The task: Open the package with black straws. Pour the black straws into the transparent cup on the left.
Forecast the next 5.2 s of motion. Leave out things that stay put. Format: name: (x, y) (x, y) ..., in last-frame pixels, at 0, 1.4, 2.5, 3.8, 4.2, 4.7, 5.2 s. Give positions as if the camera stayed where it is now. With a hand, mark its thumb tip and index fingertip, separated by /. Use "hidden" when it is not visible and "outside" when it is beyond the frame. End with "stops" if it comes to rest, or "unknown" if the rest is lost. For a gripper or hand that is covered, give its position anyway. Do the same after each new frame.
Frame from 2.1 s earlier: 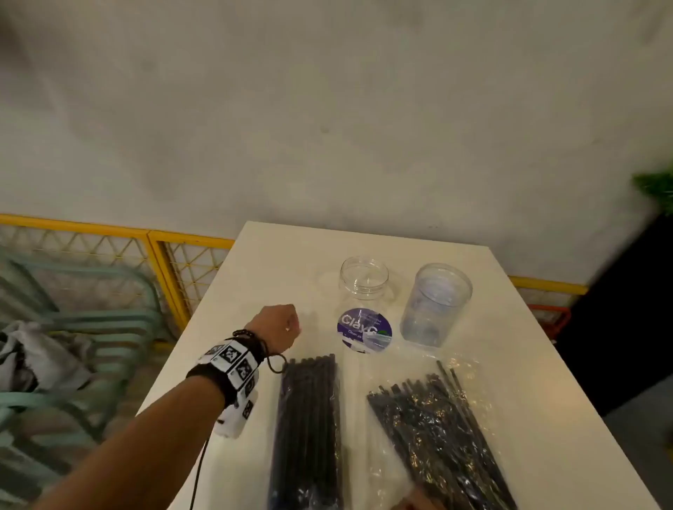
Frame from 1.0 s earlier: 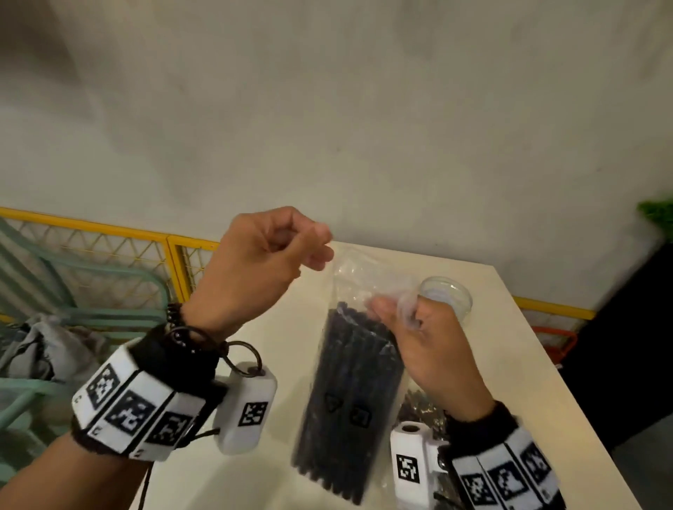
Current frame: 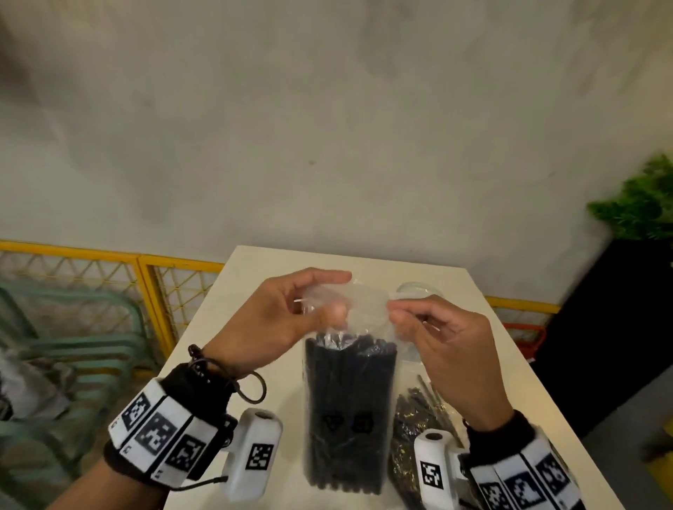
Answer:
bundle of thick black straws: (349, 412) (349, 390) (357, 431) (357, 374) (329, 365) (323, 342) (310, 354)
narrow clear plastic bag: (350, 384) (354, 373) (359, 396) (348, 339) (320, 320) (313, 317) (300, 333)
left hand: (345, 312)/(353, 282) (334, 300)/(319, 319) (342, 328)/(314, 312) (272, 169)/(273, 184) (364, 334)/(354, 310) (355, 338)/(356, 326) (326, 309)/(327, 294)
right hand: (397, 315)/(391, 305) (396, 313)/(420, 323) (397, 333)/(407, 341) (332, 376)/(348, 326) (296, 383)/(318, 310) (308, 407)/(334, 328) (304, 409)/(315, 343)

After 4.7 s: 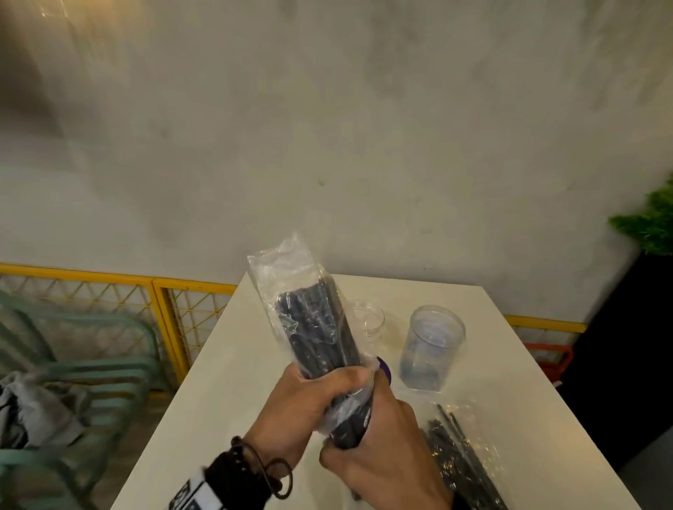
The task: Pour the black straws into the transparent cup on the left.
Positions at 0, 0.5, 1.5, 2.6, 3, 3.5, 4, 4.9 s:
bundle of thick black straws: (336, 373) (323, 390) (339, 409) (365, 398) (359, 390) (464, 418) (453, 378) (368, 392)
narrow clear plastic bag: (326, 347) (312, 369) (334, 397) (367, 418) (362, 414) (463, 437) (463, 388) (482, 308)
small clear cup: (367, 324) (367, 324) (367, 324) (367, 324) (367, 324) (367, 324) (377, 341) (367, 399)
left hand: (371, 377)/(372, 361) (340, 348)/(340, 327) (334, 352)/(333, 338) (406, 392)/(397, 383) (384, 375)/(385, 368) (362, 333)/(339, 318) (386, 370)/(371, 311) (384, 443)/(371, 353)
right hand: (322, 452)/(348, 363) (318, 456)/(328, 382) (334, 485)/(345, 428) (331, 467)/(353, 386) (343, 456)/(350, 384) (431, 474)/(453, 426) (446, 427)/(453, 379) (387, 360)/(365, 336)

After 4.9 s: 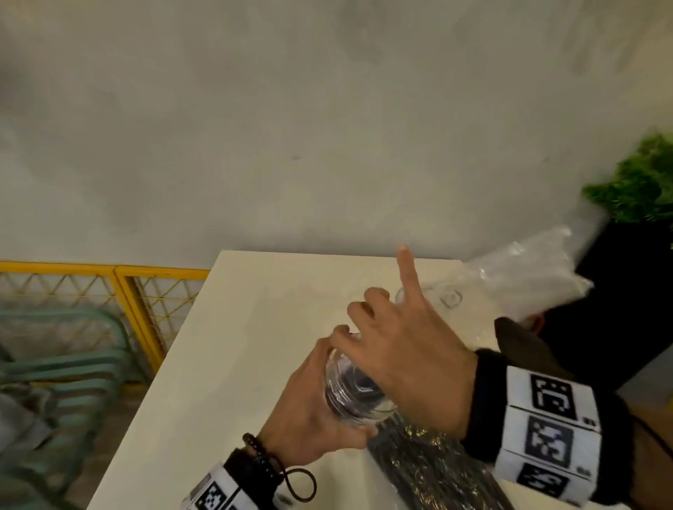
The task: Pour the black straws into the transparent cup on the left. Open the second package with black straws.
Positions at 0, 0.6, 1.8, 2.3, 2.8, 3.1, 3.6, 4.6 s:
bundle of thick black straws: (357, 384) (323, 362) (324, 341) (317, 283) (357, 292) stops
narrow clear plastic bag: (478, 289) (372, 283) (484, 220) (319, 442) (294, 446) (302, 447) (302, 447) hidden
bundle of thin black straws: (431, 468) (431, 468) (431, 468) (431, 468) (431, 468) (431, 468) (436, 478) (468, 445)
wide clear zip bag: (426, 466) (426, 466) (426, 466) (426, 466) (426, 466) (426, 466) (432, 461) (500, 406)
small clear cup: (355, 389) (323, 397) (305, 359) (314, 315) (345, 323) stops
left hand: (375, 433)/(358, 341) (346, 437)/(319, 352) (331, 397)/(301, 325) (333, 321)/(304, 286) (338, 332)/(299, 300) (289, 352)/(287, 352) (381, 498)/(363, 487) (409, 318)/(412, 314)
right hand: (376, 349)/(351, 323) (387, 321)/(410, 300) (507, 194)/(490, 220) (316, 443)/(331, 440) (313, 471)/(297, 439) (361, 454)/(340, 392) (448, 485)/(482, 465) (582, 386)/(568, 378)

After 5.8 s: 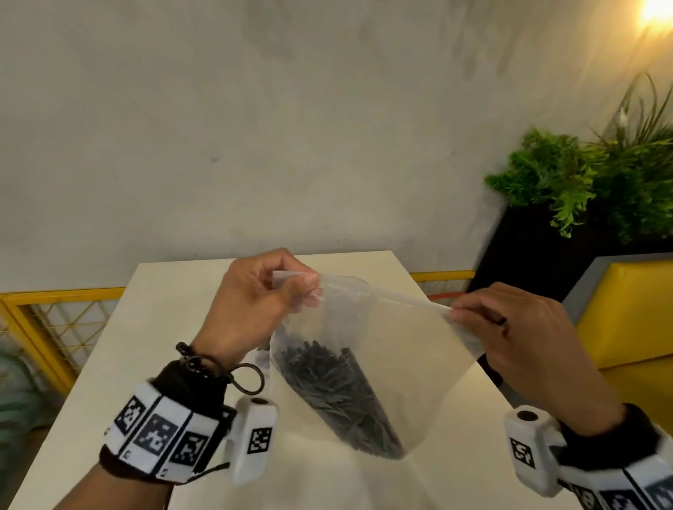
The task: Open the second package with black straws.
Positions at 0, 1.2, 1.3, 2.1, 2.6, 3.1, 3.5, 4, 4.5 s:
bundle of thin black straws: (339, 400) (370, 429) (346, 457) (364, 445) (385, 453) (341, 476) (309, 409) (299, 398) (260, 412)
wide clear zip bag: (368, 358) (365, 397) (349, 421) (373, 405) (385, 414) (350, 415) (329, 385) (323, 376) (285, 366)
left hand: (318, 273)/(315, 282) (383, 327)/(366, 330) (390, 343)/(376, 344) (311, 328)/(299, 329) (355, 414)/(337, 393) (330, 328)/(301, 334) (379, 249)/(336, 271) (363, 224)/(357, 212) (306, 418)/(303, 409)
right hand: (450, 312)/(450, 317) (387, 298)/(403, 307) (386, 299)/(404, 313) (414, 330)/(430, 324) (446, 320)/(411, 330) (405, 357)/(443, 361) (432, 332)/(419, 321) (328, 392)/(344, 406) (304, 395)/(297, 393)

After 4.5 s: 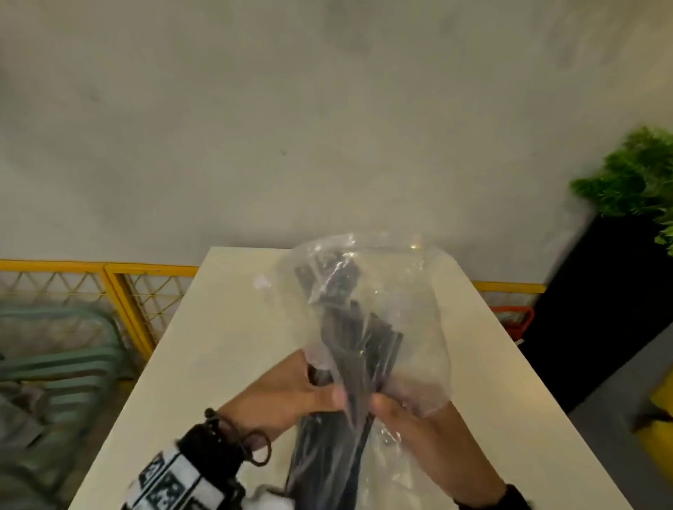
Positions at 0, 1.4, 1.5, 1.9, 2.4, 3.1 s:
bundle of thin black straws: (342, 405) (353, 376) (347, 373) (318, 356) (317, 361) (358, 363)
wide clear zip bag: (363, 363) (381, 356) (374, 354) (354, 352) (343, 373) (354, 368)
left hand: (367, 417)/(364, 406) (391, 370)/(389, 368) (393, 376)/(392, 370) (348, 365)/(347, 347) (354, 374)/(352, 367) (337, 324)/(344, 297)
right hand: (365, 393)/(358, 389) (328, 431)/(329, 408) (325, 421)/(331, 420) (379, 403)/(394, 404) (380, 378)/(372, 393) (324, 407)/(353, 335)

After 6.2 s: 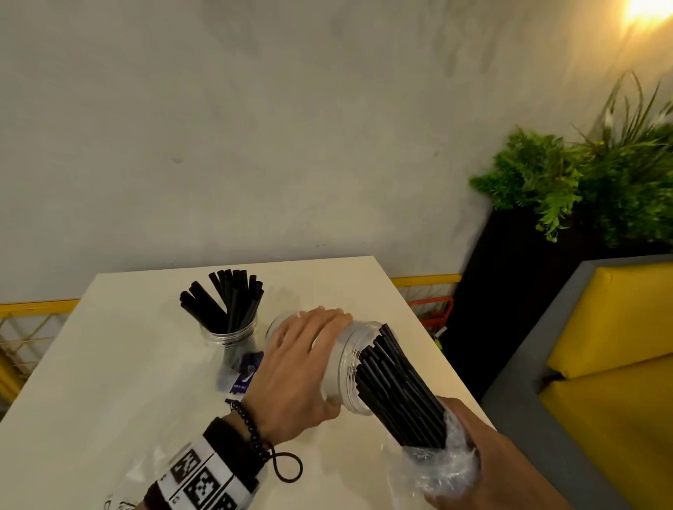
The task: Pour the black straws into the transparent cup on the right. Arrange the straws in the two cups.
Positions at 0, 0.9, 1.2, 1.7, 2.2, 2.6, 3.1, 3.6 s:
bundle of thin black straws: (408, 405) (343, 431) (340, 402) (317, 405) (303, 397) (273, 364) (293, 326) (314, 341)
wide clear zip bag: (436, 468) (391, 439) (321, 386) (298, 361) (291, 354) (415, 360) (302, 480) (302, 480)
large bluish clear cup: (328, 363) (342, 442) (330, 440) (300, 449) (287, 445) (262, 418) (283, 371) (305, 360)
left hand: (340, 412)/(348, 321) (362, 496)/(354, 385) (352, 486)/(327, 386) (327, 486)/(301, 390) (318, 477)/(288, 390) (293, 436)/(258, 353) (311, 386)/(278, 312) (327, 386)/(298, 324)
right hand: outside/(417, 416) (411, 452)/(335, 337) (331, 368)/(351, 266) (348, 292)/(352, 283) (337, 286)/(334, 285) (475, 322)/(470, 342) (353, 400)/(365, 391) (307, 310)/(319, 310)

